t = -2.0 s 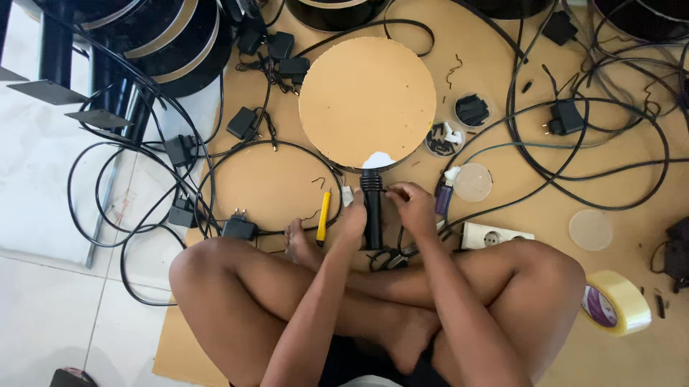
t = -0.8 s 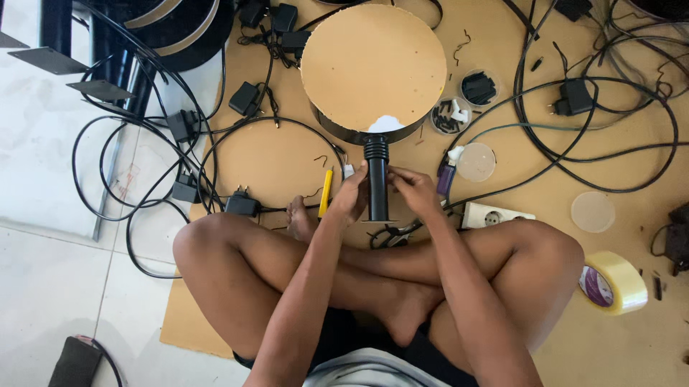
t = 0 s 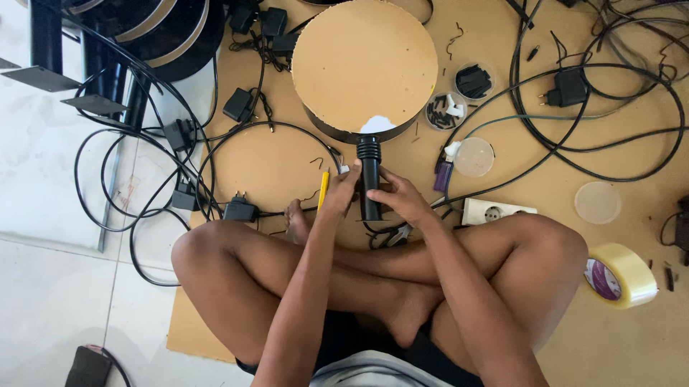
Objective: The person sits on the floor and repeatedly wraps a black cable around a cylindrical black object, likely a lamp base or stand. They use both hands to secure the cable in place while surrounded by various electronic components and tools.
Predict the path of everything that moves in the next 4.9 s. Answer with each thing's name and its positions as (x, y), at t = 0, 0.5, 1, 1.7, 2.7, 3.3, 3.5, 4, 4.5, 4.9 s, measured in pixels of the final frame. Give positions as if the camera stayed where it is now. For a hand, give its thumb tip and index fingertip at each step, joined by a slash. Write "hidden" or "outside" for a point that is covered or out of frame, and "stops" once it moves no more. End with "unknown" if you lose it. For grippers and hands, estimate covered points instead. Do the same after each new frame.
long black cable: (371, 230) (358, 216) (351, 208) (349, 197) (357, 194) (361, 198) (362, 198) (361, 195) (358, 198) (359, 200)
left hand: (360, 160)/(355, 172) (376, 159)/(373, 176) (364, 170)/(367, 158) (369, 157)/(367, 156) (367, 168)/(365, 165) stops
right hand: (366, 190)/(375, 164) (380, 189)/(379, 166) (385, 186)/(377, 168) (379, 178)/(377, 163) (384, 153)/(386, 140) (374, 223)/(371, 211) (372, 232)/(369, 217) (370, 217)/(365, 213) (384, 242)/(386, 232) (412, 224)/(409, 213)

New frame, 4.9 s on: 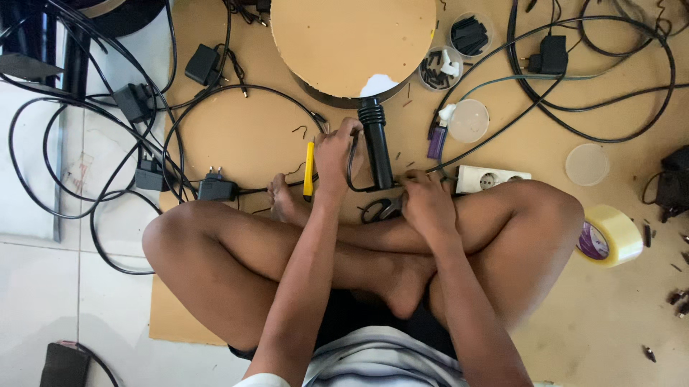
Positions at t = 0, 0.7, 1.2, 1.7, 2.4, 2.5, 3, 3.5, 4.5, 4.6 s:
round tan-faced lamp with black stem: (354, 43) (354, 43) (354, 43) (354, 43) (354, 43) (354, 43) (349, 35) (350, 31) stops
long black cable: (349, 172) (350, 176) (340, 184) (349, 198) (378, 183) (383, 181) (394, 172) (392, 122) (402, 164) (402, 164)
left hand: (360, 132)/(357, 128) (355, 133)/(355, 128) (358, 133)/(358, 128) (345, 131)/(350, 139) (350, 138)/(349, 123) (348, 140)/(347, 123) (359, 126)/(369, 129) (361, 131)/(378, 140) (361, 121)/(370, 133) (360, 120)/(370, 132)
right hand: (407, 196)/(402, 185) (401, 195)/(401, 190) (353, 219)/(361, 215) (347, 147)/(359, 152) (365, 129)/(361, 133) (368, 132)/(365, 134) (377, 123)/(371, 124) (394, 122)/(383, 116) (386, 119)/(391, 124) (386, 120)/(391, 124)

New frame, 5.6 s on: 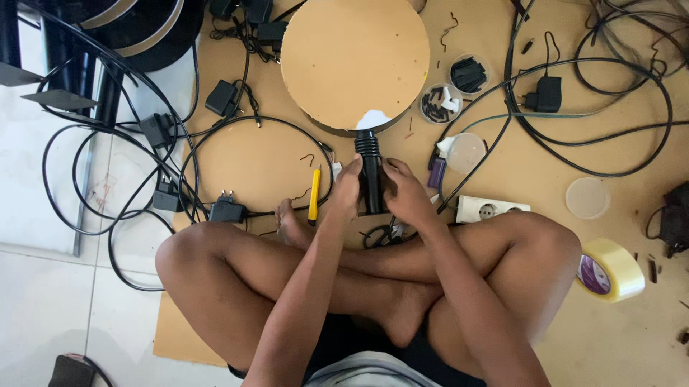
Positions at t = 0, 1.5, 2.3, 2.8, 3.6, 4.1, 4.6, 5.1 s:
round tan-faced lamp with black stem: (356, 73) (361, 64) (362, 58) (361, 67) (354, 68) (353, 63) (355, 62) (350, 66)
long black cable: (385, 172) (358, 214) (350, 196) (354, 207) (362, 210) (366, 205) (361, 199) (376, 199)
left hand: (361, 151)/(362, 159) (367, 147)/(367, 159) (359, 165)/(362, 146) (367, 158)/(364, 150) (352, 162)/(351, 150) (354, 166)/(350, 152) (355, 166)/(347, 151) (361, 158)/(356, 157)
right hand: (384, 189)/(380, 159) (381, 188)/(386, 147) (388, 188)/(386, 150) (386, 190)/(385, 153) (372, 188)/(380, 170) (374, 183)/(356, 167) (368, 171)/(354, 153) (370, 156)/(364, 151)

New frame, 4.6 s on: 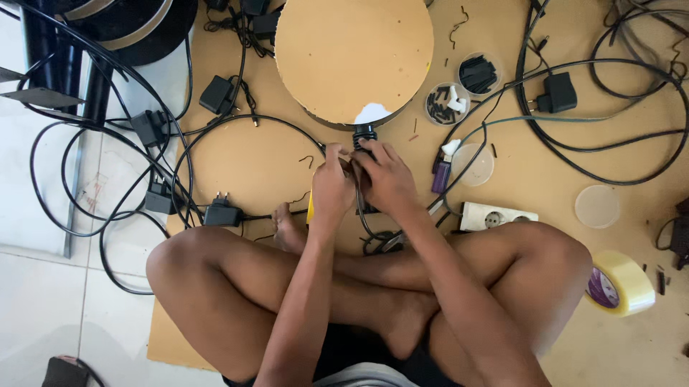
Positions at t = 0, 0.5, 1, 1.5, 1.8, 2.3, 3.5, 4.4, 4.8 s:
long black cable: (360, 204) (375, 204) (380, 189) (391, 177) (397, 172) (403, 167) (378, 151) (384, 154) (385, 153)
left hand: (354, 169)/(345, 154) (361, 161)/(355, 161) (363, 160)/(352, 146) (346, 162)/(354, 157) (344, 162)/(344, 152) (351, 154)/(355, 162) (364, 145)/(363, 155) (358, 146)/(358, 160) (359, 143)/(355, 158)
right hand: (367, 175)/(353, 156) (370, 158)/(364, 153) (359, 159)/(362, 155) (355, 152)/(361, 156) (356, 153)/(361, 156) (361, 144)/(359, 147) (374, 140)/(374, 140) (383, 154)/(388, 159) (384, 154)/(391, 157)

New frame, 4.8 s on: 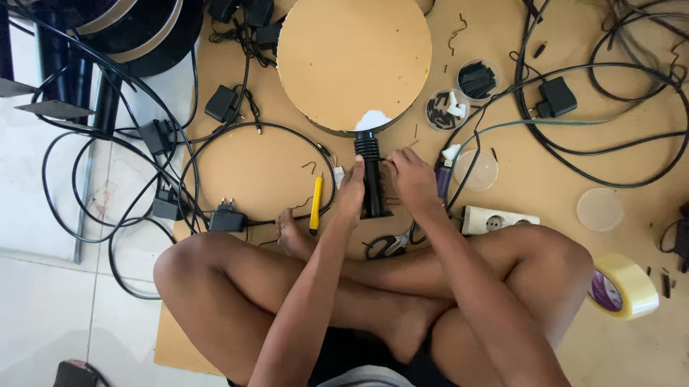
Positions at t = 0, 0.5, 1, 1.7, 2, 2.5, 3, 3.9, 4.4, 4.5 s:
long black cable: (386, 160) (392, 163) (400, 225) (371, 225) (358, 221) (355, 221) (356, 225) (360, 221) (373, 199) (377, 201)
left hand: (361, 151)/(357, 165) (357, 161)/(374, 157) (361, 166)/(378, 165) (366, 163)/(375, 166) (370, 162)/(367, 165) (371, 162)/(372, 162) (373, 170)/(371, 170) (366, 169)/(370, 181) (365, 190)/(369, 174) (362, 185)/(366, 170)
right hand: (386, 161)/(393, 164) (390, 166)/(385, 155) (396, 174)/(392, 155) (394, 184)/(388, 154) (404, 200)/(395, 152) (405, 209)/(392, 159) (397, 191)/(394, 163) (379, 181)/(390, 161) stops

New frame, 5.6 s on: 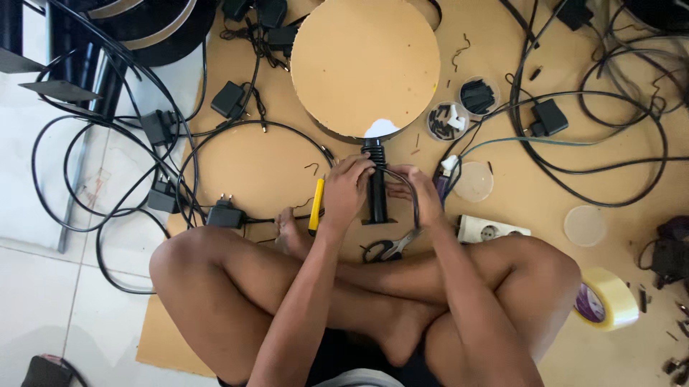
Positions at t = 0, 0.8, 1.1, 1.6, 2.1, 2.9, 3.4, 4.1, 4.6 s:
long black cable: (411, 190) (430, 200) (436, 204) (433, 211) (430, 213) (392, 170) (392, 169) (455, 209) (450, 206)
left hand: (372, 167)/(373, 167) (372, 165)/(370, 160) (367, 170)/(362, 184) (363, 167)/(362, 177) (365, 164)/(378, 174) (369, 164)/(348, 174) (357, 164)/(368, 166) (365, 161)/(381, 168) (373, 160)/(384, 162)
right hand: (413, 167)/(394, 166) (381, 165)/(385, 168) (390, 165)/(389, 169) (392, 167)/(390, 168) (390, 168)/(392, 166) (393, 169)/(393, 168) (393, 169)/(393, 166) (405, 181)/(392, 164) (378, 202)/(396, 163)

